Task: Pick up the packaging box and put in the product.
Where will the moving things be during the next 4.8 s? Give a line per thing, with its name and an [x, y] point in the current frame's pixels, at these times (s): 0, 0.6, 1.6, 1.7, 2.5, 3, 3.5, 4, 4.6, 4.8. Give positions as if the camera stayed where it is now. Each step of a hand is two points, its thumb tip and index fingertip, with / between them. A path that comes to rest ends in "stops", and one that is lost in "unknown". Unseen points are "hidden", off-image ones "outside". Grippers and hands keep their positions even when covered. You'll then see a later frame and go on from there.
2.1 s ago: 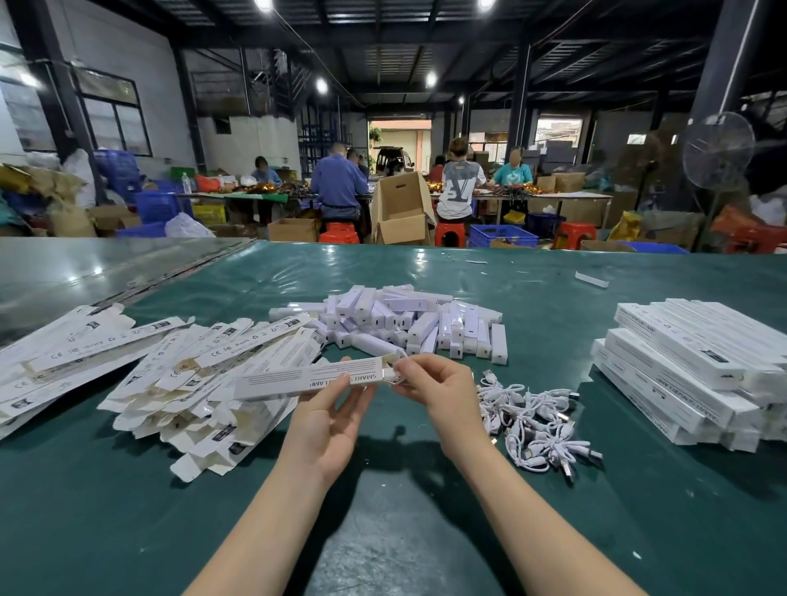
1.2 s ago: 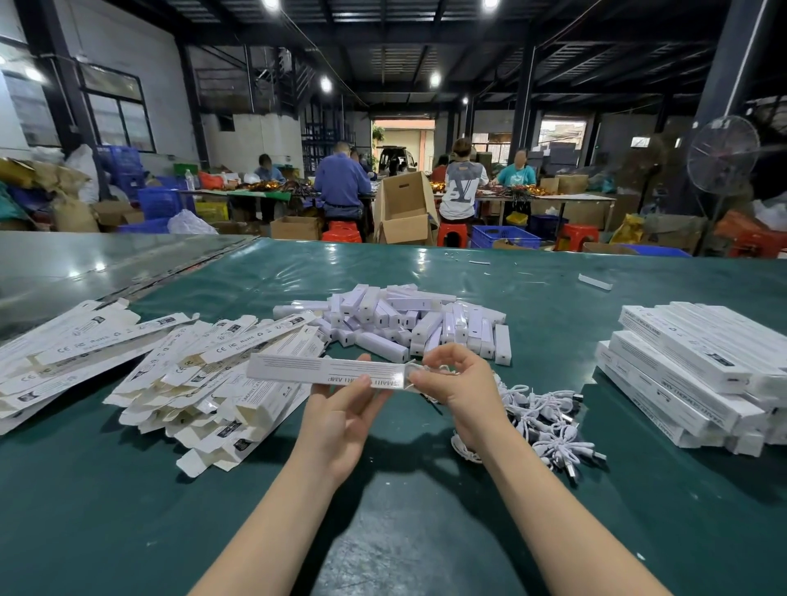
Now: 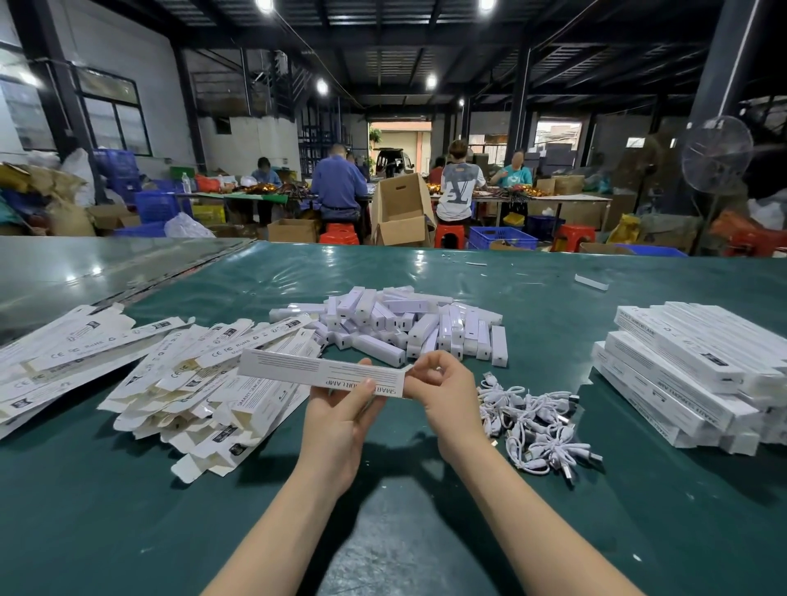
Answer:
white packaging box: [322, 372] [318, 376] [313, 372] [310, 373] [320, 373] [448, 332] [660, 339] stops
white packaging box: [268, 394] [268, 394] [268, 394] [268, 394] [268, 394] [268, 394] [268, 394] [283, 381] [432, 381] [473, 377]
left hand: [370, 379]/[360, 362] [369, 377]/[360, 362] [364, 370]/[354, 348] [362, 371]/[351, 349] [368, 378]/[356, 361] [377, 372]/[409, 381] [388, 374]/[415, 393] [312, 399]/[314, 365] [380, 402]/[398, 388] [407, 423]/[425, 410]
right hand: [397, 383]/[413, 370] [398, 373]/[390, 368] [395, 364]/[401, 365] [393, 366]/[398, 369] [385, 386]/[372, 336] [469, 351]/[449, 323] [652, 346]/[642, 334] [467, 375]/[449, 358] [414, 386]/[413, 391] [434, 389]/[452, 366]

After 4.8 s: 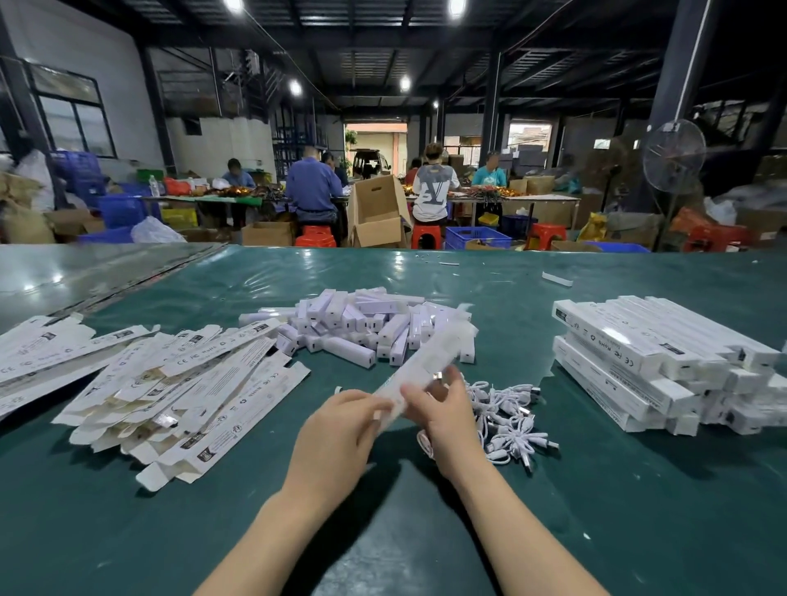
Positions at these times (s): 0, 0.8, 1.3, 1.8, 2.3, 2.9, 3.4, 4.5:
white packaging box: [421, 372] [439, 380] [427, 385] [441, 383] [449, 386] [440, 380] [440, 375] [320, 397]
left hand: [374, 421]/[391, 407] [362, 405]/[367, 390] [340, 391]/[340, 385] [335, 376]/[330, 369] [336, 379]/[338, 380] [325, 366]/[340, 371] [345, 367]/[345, 347] [327, 379]/[329, 382]
right hand: [400, 386]/[417, 364] [425, 371]/[420, 368] [398, 403]/[392, 367] [403, 403]/[396, 366] [418, 409]/[406, 364] [411, 406]/[395, 358] [421, 392]/[400, 359] [440, 363]/[457, 342]

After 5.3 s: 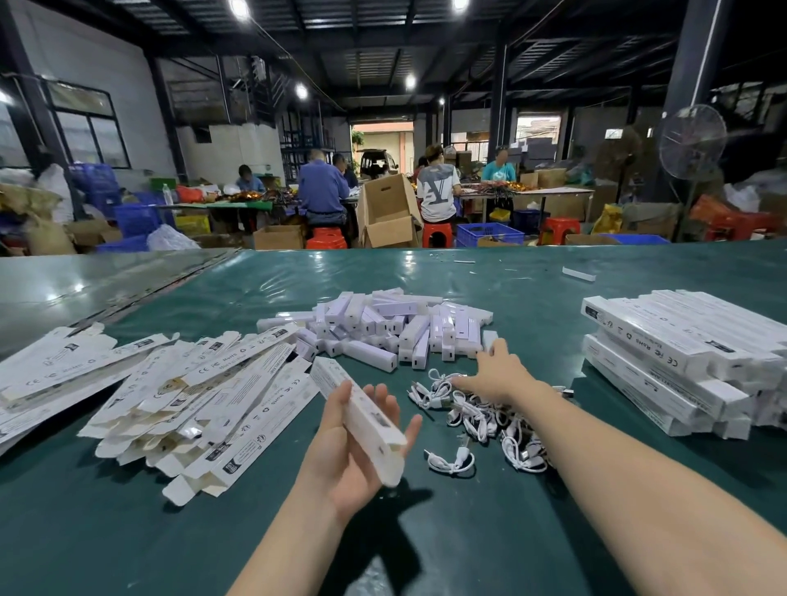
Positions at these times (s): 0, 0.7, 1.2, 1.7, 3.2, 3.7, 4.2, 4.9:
white packaging box: [358, 414] [337, 409] [309, 400] hidden [300, 413] [340, 399] [334, 399] [343, 398]
small white bar lamp: [491, 343] [452, 379] [444, 418] [441, 383] [431, 396] hidden hidden hidden
left hand: [364, 373]/[379, 386] [325, 378]/[360, 386] [346, 396]/[354, 381] unknown
right hand: [452, 376]/[478, 362] [460, 376]/[465, 374] [445, 393]/[449, 395] [447, 391]/[453, 381] [417, 385]/[436, 383] [407, 400]/[401, 391] [416, 400]/[417, 396] [456, 470]/[438, 457]

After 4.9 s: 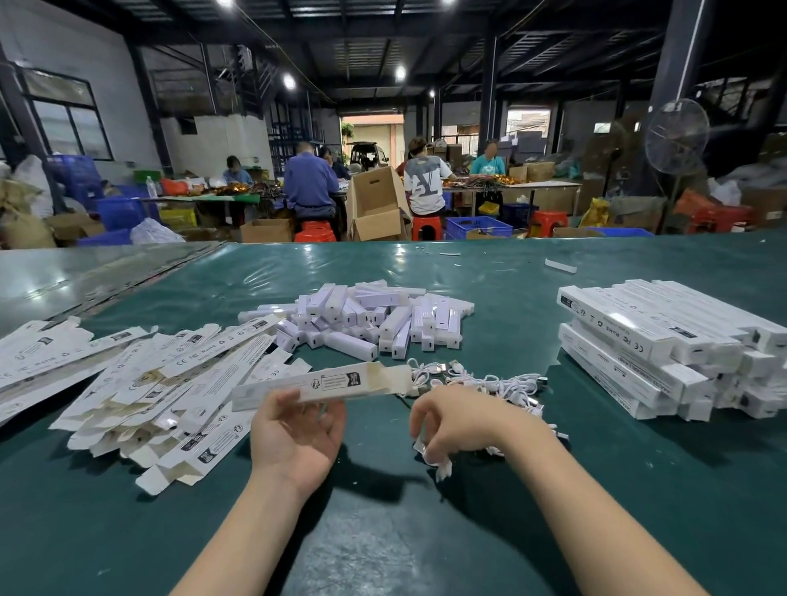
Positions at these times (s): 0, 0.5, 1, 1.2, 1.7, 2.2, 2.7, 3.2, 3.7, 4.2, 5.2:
coiled white USB cable: [434, 452] [462, 319] [419, 363] [415, 363] [411, 366] [414, 364] [412, 367] [412, 370] hidden hidden hidden
left hand: [308, 400]/[309, 379] [327, 376]/[332, 368] [316, 374]/[318, 371] [314, 378]/[318, 374] [318, 375]/[325, 375] [329, 381]/[334, 382] [330, 380]/[335, 381] [336, 381]/[337, 378] [332, 379]/[333, 380] [341, 373]/[331, 366] [345, 376]/[339, 369]
right hand: [428, 456]/[411, 444] [441, 310]/[464, 298] [402, 365]/[408, 359] [402, 365]/[405, 359] [399, 366]/[395, 357] [404, 364]/[394, 355] [406, 371]/[397, 362] [421, 377]/[393, 347] [402, 365]/[395, 340] [406, 361]/[417, 325] [412, 382]/[395, 349]

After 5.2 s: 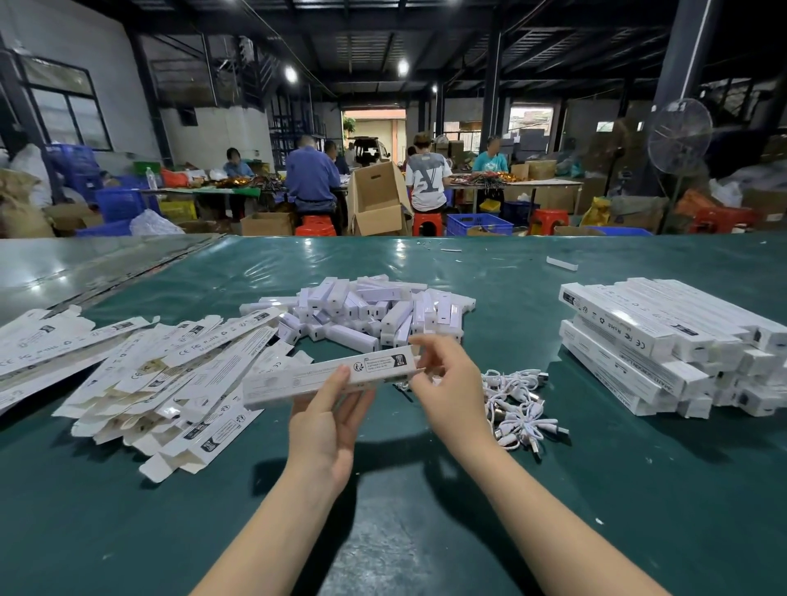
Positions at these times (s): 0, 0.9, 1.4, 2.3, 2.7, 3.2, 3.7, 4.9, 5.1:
white packaging box: [328, 376] [333, 370] [327, 370] [319, 383] [365, 373] [603, 385] stops
white packaging box: [230, 415] [230, 415] [230, 415] [230, 415] [230, 415] [230, 415] [259, 422] [430, 371] [433, 370]
left hand: [349, 368]/[343, 361] [353, 364]/[345, 358] [348, 363]/[337, 358] [341, 368]/[332, 360] [360, 363]/[378, 379] [340, 368]/[349, 380] [285, 405]/[271, 386] [361, 391]/[352, 376] [348, 383]/[349, 382]
right hand: [415, 374]/[398, 342] [419, 360]/[419, 349] [409, 362]/[407, 347] [384, 374]/[387, 332] [387, 358]/[392, 367] [556, 350]/[556, 351] [408, 398]/[397, 397] [440, 355]/[429, 359] [441, 359]/[422, 361]

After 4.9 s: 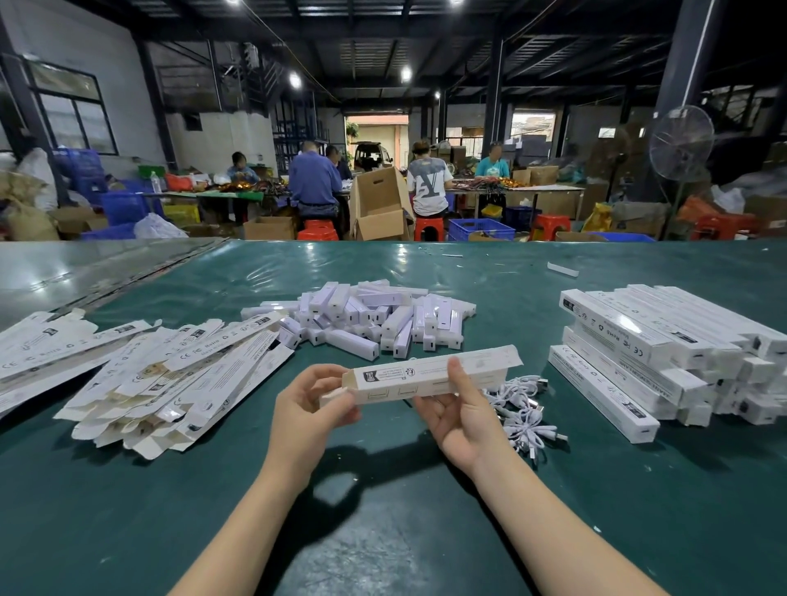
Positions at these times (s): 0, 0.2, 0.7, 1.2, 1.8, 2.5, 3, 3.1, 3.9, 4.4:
white packaging box: [428, 377] [431, 376] [433, 373] [429, 376] [428, 378] [440, 369] [365, 386] [356, 382] [304, 392] [302, 391]
small white bar lamp: [402, 340] [402, 340] [402, 340] [402, 340] [402, 340] [402, 340] [402, 340] [402, 340] [402, 340] [410, 358]
left hand: [359, 396]/[350, 381] [347, 388]/[347, 387] [344, 378]/[345, 366] [337, 374]/[337, 367] [339, 379]/[334, 369] [385, 399]/[355, 337] [350, 372]/[382, 366] [348, 366]/[380, 373] [316, 368]/[321, 368] [316, 366]/[320, 368]
right hand: [439, 360]/[428, 365] [439, 364]/[421, 366] [425, 373]/[417, 357] [422, 384]/[412, 363] [439, 395]/[414, 358] [453, 383]/[431, 350] [347, 399]/[344, 370] [335, 393]/[333, 380] [381, 373]/[395, 349] [421, 358]/[429, 335]

